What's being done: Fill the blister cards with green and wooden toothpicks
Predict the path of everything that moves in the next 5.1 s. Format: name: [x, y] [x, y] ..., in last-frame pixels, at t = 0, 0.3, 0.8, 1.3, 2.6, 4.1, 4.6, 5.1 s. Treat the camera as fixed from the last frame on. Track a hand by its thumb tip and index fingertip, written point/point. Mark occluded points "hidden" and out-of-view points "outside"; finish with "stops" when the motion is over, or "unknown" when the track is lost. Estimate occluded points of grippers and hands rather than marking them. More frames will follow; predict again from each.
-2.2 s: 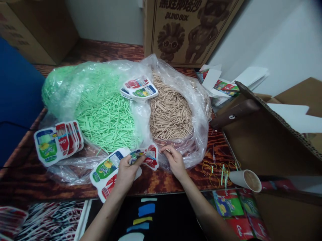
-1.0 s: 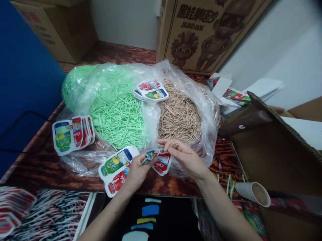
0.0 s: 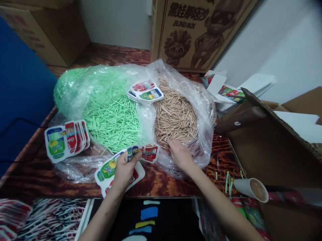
soda-print twin pouch: [143, 153] [150, 156] [147, 159] [66, 149] [60, 141] stops
single wooden toothpick: hidden [171, 143] [153, 152] hidden hidden hidden hidden hidden
bunch of green toothpicks: hidden hidden hidden hidden hidden [127, 109] [125, 127] [125, 132]
left hand: [141, 153]/[141, 153] [148, 154]/[147, 157] [148, 156]/[150, 157] [62, 144]/[60, 142] [117, 162]/[118, 156] [116, 162]/[118, 155] [110, 125]/[112, 119] [117, 114]/[121, 110]
right hand: [172, 148]/[167, 149] [177, 142]/[181, 132] [155, 155]/[153, 156] [159, 150]/[157, 151] [127, 134]/[126, 117] [125, 112]/[125, 114] [120, 121]/[123, 124] [117, 136]/[122, 137]

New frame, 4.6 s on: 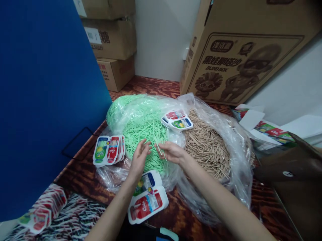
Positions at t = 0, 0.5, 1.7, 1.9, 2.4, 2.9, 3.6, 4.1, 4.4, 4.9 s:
soda-print twin pouch: [146, 197] [146, 197] [146, 197] [146, 197] [149, 195] [147, 194] [149, 184] [159, 189] [166, 191] [174, 194]
bunch of green toothpicks: [159, 150] [158, 155] [175, 196] [175, 195] [158, 146] [175, 159] [179, 173] [179, 171] [183, 168] [177, 161]
left hand: [148, 146]/[148, 140] [154, 137]/[155, 134] [146, 175]/[147, 172] [145, 183]/[144, 174] [144, 181]/[142, 176] [140, 175]/[138, 180] [137, 170]/[137, 172] [149, 173]/[150, 176] [155, 173]/[156, 177] [163, 175]/[164, 178]
right hand: [156, 144]/[157, 147] [151, 157]/[154, 158] [170, 196]/[167, 198] [170, 195]/[167, 198] [154, 146]/[153, 150] [169, 158]/[166, 161] [173, 172]/[168, 176] [172, 170]/[168, 174] [177, 166]/[174, 169] [178, 153]/[176, 156]

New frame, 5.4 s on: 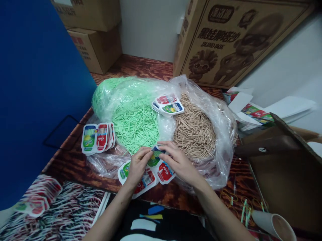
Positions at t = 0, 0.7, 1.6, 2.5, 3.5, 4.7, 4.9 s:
soda-print twin pouch: [161, 165] [119, 144] [159, 171] [166, 166] [162, 162] [163, 164] [160, 163]
single green toothpick: hidden [162, 175] [166, 160] hidden hidden hidden hidden
bunch of wooden toothpicks: hidden hidden hidden hidden [195, 144] [189, 162] [190, 158]
left hand: [152, 153]/[155, 154] [107, 143]/[104, 144] [157, 170]/[158, 165] [169, 166]/[167, 166] [165, 162]/[162, 161] stops
right hand: [161, 153]/[156, 149] [167, 176]/[163, 176] [165, 158]/[169, 166] [187, 156]/[184, 159] [195, 144]/[190, 146] [186, 161]/[183, 162] [190, 157]/[187, 159]

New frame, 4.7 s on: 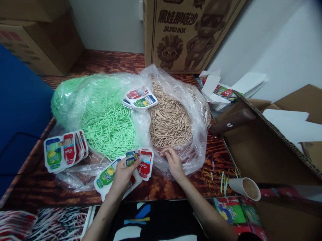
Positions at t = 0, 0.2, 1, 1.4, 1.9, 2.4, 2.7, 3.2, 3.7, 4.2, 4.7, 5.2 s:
soda-print twin pouch: [139, 162] [136, 162] [139, 161] [139, 162] [138, 160] [136, 159] [139, 159] [143, 162] [146, 163] [141, 158] stops
bunch of wooden toothpicks: [169, 152] [169, 148] [168, 155] [170, 152] [166, 155] [163, 154] [162, 154] [163, 149] [152, 149] [147, 152] hidden hidden
left hand: [141, 160]/[139, 158] [139, 160]/[137, 158] [140, 159]/[138, 158] [141, 160]/[139, 158] [140, 159]/[136, 160] [137, 159]/[136, 159] [140, 159]/[139, 157] [144, 160]/[144, 159] [146, 162]/[147, 159] [144, 157]/[145, 154] [140, 158]/[141, 156] [140, 158]/[140, 158]
right hand: [166, 152]/[163, 153] [169, 147]/[166, 150] [169, 155]/[167, 152] [166, 151]/[164, 153] [162, 154]/[158, 157] [158, 154]/[154, 157] [157, 154]/[153, 157] [159, 147]/[157, 149] [152, 143]/[152, 145] [151, 155]/[146, 155] [173, 141]/[171, 142] [168, 139]/[165, 140]

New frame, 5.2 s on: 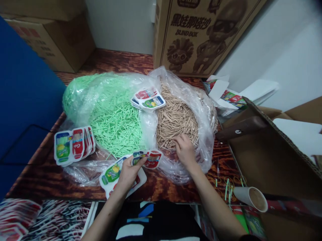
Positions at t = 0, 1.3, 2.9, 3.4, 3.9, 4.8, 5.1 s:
soda-print twin pouch: [146, 159] [76, 152] [70, 150] [71, 152] [74, 152] hidden hidden
stack of filled soda-print pouches: [75, 145] [75, 145] [71, 149] [72, 152] [75, 152] [62, 169] [65, 169]
left hand: [147, 158]/[146, 158] [75, 151]/[71, 150] [62, 145]/[56, 144] [61, 148]/[58, 145] unknown
right hand: [175, 141]/[171, 142] [152, 148]/[149, 152] [73, 145]/[85, 135] [76, 150]/[80, 133] [77, 147]/[82, 136] [66, 179]/[63, 156] [70, 172]/[68, 159]

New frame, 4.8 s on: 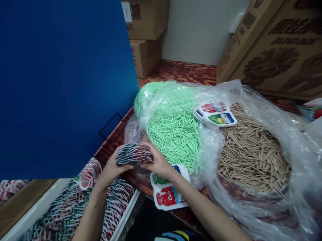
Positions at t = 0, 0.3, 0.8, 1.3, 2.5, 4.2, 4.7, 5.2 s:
stack of filled soda-print pouches: [135, 155] [134, 155] [135, 155] [99, 203] [108, 171] [109, 174] stops
left hand: [134, 165]/[129, 146] [136, 162]/[132, 150] [137, 160]/[133, 150] [101, 198]/[102, 186] [107, 168]/[106, 167] [99, 180]/[94, 171] unknown
right hand: [138, 165]/[139, 145] [140, 160]/[139, 149] [141, 158]/[139, 148] [112, 217]/[111, 191] [124, 232]/[122, 219] [142, 210]/[139, 214] [170, 156]/[172, 153] [178, 148]/[175, 147]

